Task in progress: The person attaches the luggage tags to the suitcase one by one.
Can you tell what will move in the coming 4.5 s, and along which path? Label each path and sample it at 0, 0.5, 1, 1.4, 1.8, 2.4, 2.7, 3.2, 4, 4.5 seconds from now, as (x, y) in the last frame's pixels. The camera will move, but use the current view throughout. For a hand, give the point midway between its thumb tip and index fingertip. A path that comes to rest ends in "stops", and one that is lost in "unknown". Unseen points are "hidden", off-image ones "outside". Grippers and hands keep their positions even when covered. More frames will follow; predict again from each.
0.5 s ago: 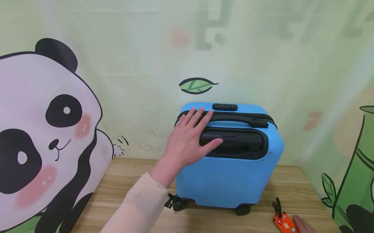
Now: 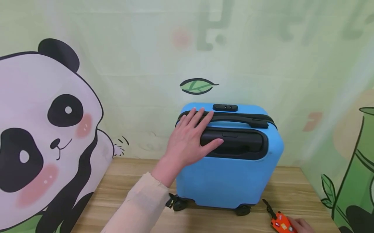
orange luggage tag with black strap: hidden (296, 216) (294, 206) (282, 190) (266, 174) (255, 160) (253, 155) (247, 153) (244, 155) (237, 154)

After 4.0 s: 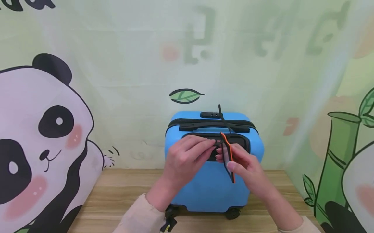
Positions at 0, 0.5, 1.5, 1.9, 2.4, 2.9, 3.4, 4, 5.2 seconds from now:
orange luggage tag with black strap: (228, 157) (222, 156) (214, 154) (213, 153) (213, 155) (213, 155) (212, 156) (211, 154) (208, 157)
left hand: (211, 144) (207, 141) (203, 139) (204, 142) (206, 142) (205, 140) (204, 143) (206, 146) (205, 148)
right hand: (218, 150) (214, 149) (217, 131) (214, 130) (212, 131) (211, 131) (212, 132) (211, 134) (207, 125)

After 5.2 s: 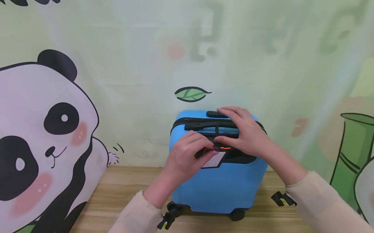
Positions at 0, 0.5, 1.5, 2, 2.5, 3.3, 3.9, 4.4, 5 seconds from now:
left hand: (211, 148) (211, 145) (210, 139) (211, 141) (211, 140) (211, 139) (210, 138) (210, 135) unknown
right hand: (213, 125) (213, 125) (212, 124) (212, 125) (212, 125) (211, 124) (211, 123) (208, 119) unknown

